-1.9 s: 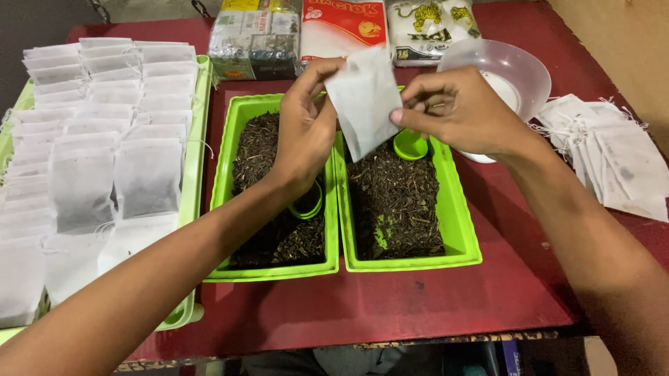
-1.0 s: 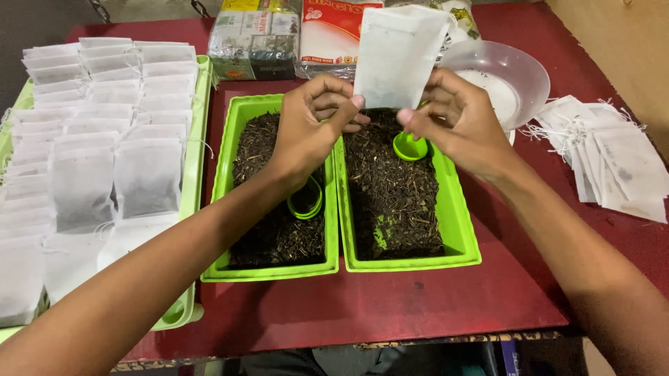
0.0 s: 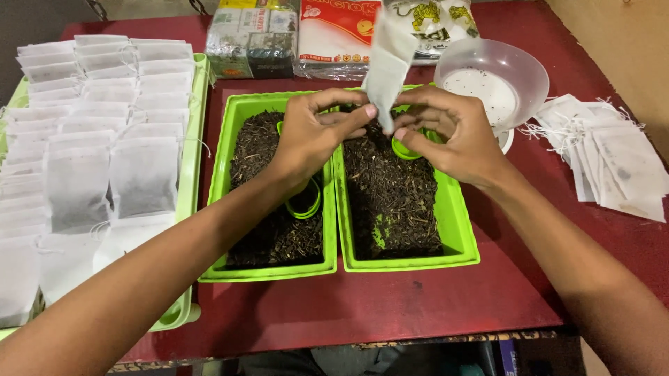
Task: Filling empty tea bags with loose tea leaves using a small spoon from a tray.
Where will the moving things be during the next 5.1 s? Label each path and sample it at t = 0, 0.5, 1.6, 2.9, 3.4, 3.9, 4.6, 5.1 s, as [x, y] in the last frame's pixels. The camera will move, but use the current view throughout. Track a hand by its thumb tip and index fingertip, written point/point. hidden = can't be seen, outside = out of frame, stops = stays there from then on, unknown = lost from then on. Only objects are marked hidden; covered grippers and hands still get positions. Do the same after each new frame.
white drawstring tea bag: [388, 68] [409, 103] [392, 94] [388, 79] [398, 74] [400, 68] [376, 83] [412, 81]
left hand: [379, 114]/[371, 100] [382, 119]/[379, 97] [379, 112]/[375, 99] [399, 144]/[365, 71] [378, 118]/[364, 101] [375, 114]/[373, 102] [339, 103]/[333, 105] [363, 102]/[354, 88]
right hand: [397, 135]/[391, 107] [408, 124]/[407, 113] [402, 115]/[400, 105] [405, 99]/[413, 98] [411, 112]/[416, 91] [420, 93]/[424, 86] [442, 79]/[440, 86] [420, 96]/[420, 93]

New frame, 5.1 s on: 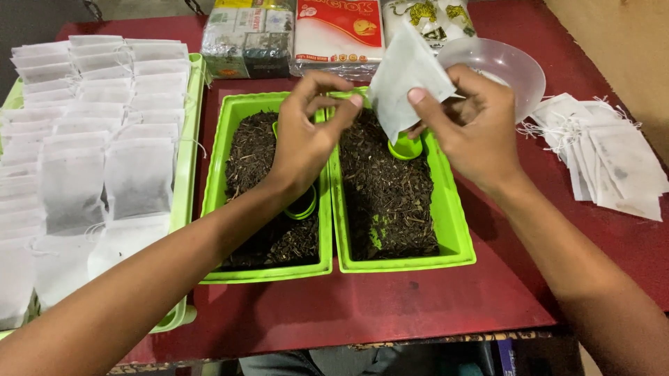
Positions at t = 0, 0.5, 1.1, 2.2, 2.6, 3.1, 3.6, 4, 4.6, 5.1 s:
white drawstring tea bag: [407, 81] [381, 103] [392, 105] [395, 118] [374, 91] [343, 89] [345, 93] [344, 90] [358, 92] [354, 94]
green plastic spoon: [407, 144] [407, 144] [407, 144] [407, 144] [407, 144] [407, 144] [407, 144] [403, 112] [434, 84] [431, 97]
left hand: [358, 102]/[349, 88] [369, 108]/[368, 98] [379, 114]/[378, 96] [374, 109]/[376, 100] [354, 93]/[357, 78] [325, 84]/[323, 82] [327, 89]/[325, 83] [326, 86]/[324, 80] [339, 91]/[344, 82] [338, 93]/[342, 86]
right hand: [414, 96]/[415, 94] [379, 139]/[394, 117] [419, 118]/[413, 99] [428, 102]/[434, 100] [447, 62]/[448, 33] [386, 129]/[419, 87] [398, 141]/[417, 81] [401, 139]/[424, 64] [440, 82]/[429, 88] [441, 92]/[431, 86]

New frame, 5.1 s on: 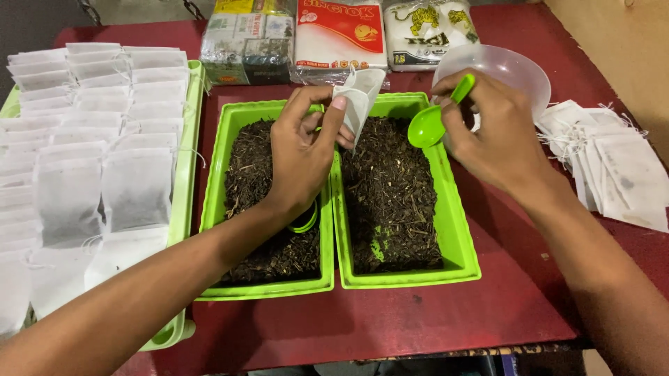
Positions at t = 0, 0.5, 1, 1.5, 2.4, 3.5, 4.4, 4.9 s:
white drawstring tea bag: [358, 104] [370, 113] [370, 121] [369, 125] [379, 131] [341, 85] [348, 91] [352, 103]
green plastic spoon: [439, 113] [433, 119] [435, 115] [435, 114] [489, 53] [441, 77] [419, 117] [426, 98]
left hand: [342, 104]/[345, 97] [355, 109]/[356, 96] [354, 106]/[354, 94] [358, 107]/[357, 98] [375, 117]/[373, 100] [321, 80]/[328, 74] [322, 79]/[331, 79] [328, 85]/[334, 85]
right hand: [446, 102]/[436, 96] [440, 112]/[429, 110] [443, 109]/[437, 100] [440, 106]/[435, 101] [506, 35]/[504, 38] [451, 61]/[440, 41] [412, 101]/[402, 91] [434, 84]/[428, 83]

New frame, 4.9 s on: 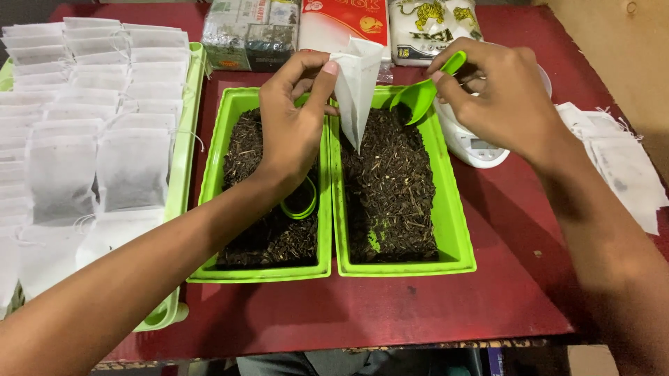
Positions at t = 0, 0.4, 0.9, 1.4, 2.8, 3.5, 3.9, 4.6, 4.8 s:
white drawstring tea bag: [356, 89] [363, 94] [372, 106] [368, 119] [363, 103] [404, 51] [414, 89] [394, 70] [386, 68]
green plastic spoon: [430, 89] [444, 73] [471, 31] [417, 48] [412, 102] [412, 102] hidden hidden hidden
left hand: [333, 68]/[339, 69] [345, 74]/[346, 66] [368, 90]/[360, 74] [373, 98]/[366, 84] [346, 81]/[356, 66] [376, 103]/[380, 88] [386, 119]/[377, 101] [385, 123]/[378, 102] [381, 115]/[368, 96]
right hand: [438, 75]/[432, 74] [460, 58]/[454, 60] outside/[526, 2] [432, 31]/[421, 25] [416, 98]/[414, 36] [408, 92]/[410, 94] [394, 138]/[397, 104] [407, 123]/[401, 103] [417, 109]/[413, 95]

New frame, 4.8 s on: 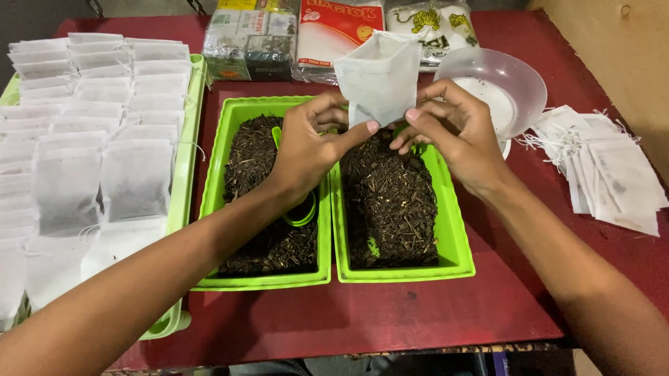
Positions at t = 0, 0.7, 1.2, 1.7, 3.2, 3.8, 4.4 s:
white drawstring tea bag: [379, 79] [399, 70] [388, 81] [383, 88] [385, 104] [388, 96] [389, 101]
left hand: [376, 125]/[362, 106] [353, 104]/[355, 96] [356, 118]/[364, 106] [375, 130]/[372, 119] [389, 135]/[380, 111] [381, 137]/[369, 101] [378, 129]/[368, 111]
right hand: [411, 119]/[407, 104] [408, 123]/[409, 116] [409, 127]/[404, 120] [416, 118]/[413, 105] [412, 116]/[400, 101] [396, 135]/[402, 107] [396, 137]/[398, 116]

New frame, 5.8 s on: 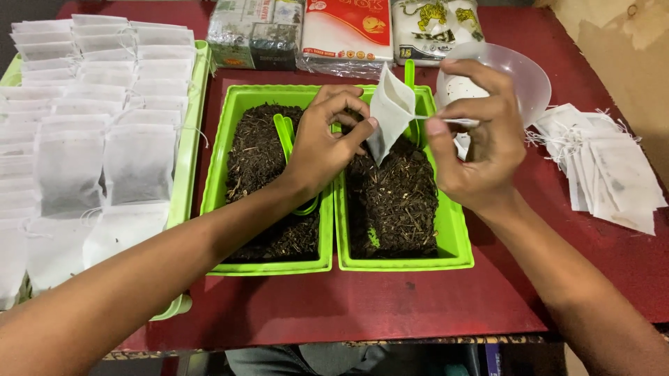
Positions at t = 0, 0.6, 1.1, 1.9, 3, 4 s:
white drawstring tea bag: [390, 113] [389, 107] [398, 110] [405, 116] [365, 115] [372, 103]
green plastic spoon: [411, 89] [411, 89] [411, 89] [411, 89] [411, 89] [429, 99]
left hand: [378, 124]/[372, 121] [370, 116]/[372, 107] [377, 118]/[375, 113] [385, 126]/[380, 98] [346, 95]/[357, 94] [353, 90]/[354, 83]
right hand: [436, 117]/[444, 114] [404, 126]/[402, 108] [425, 105]/[422, 92] [432, 95]/[443, 77] [417, 112]/[425, 103] [434, 96]/[431, 91]

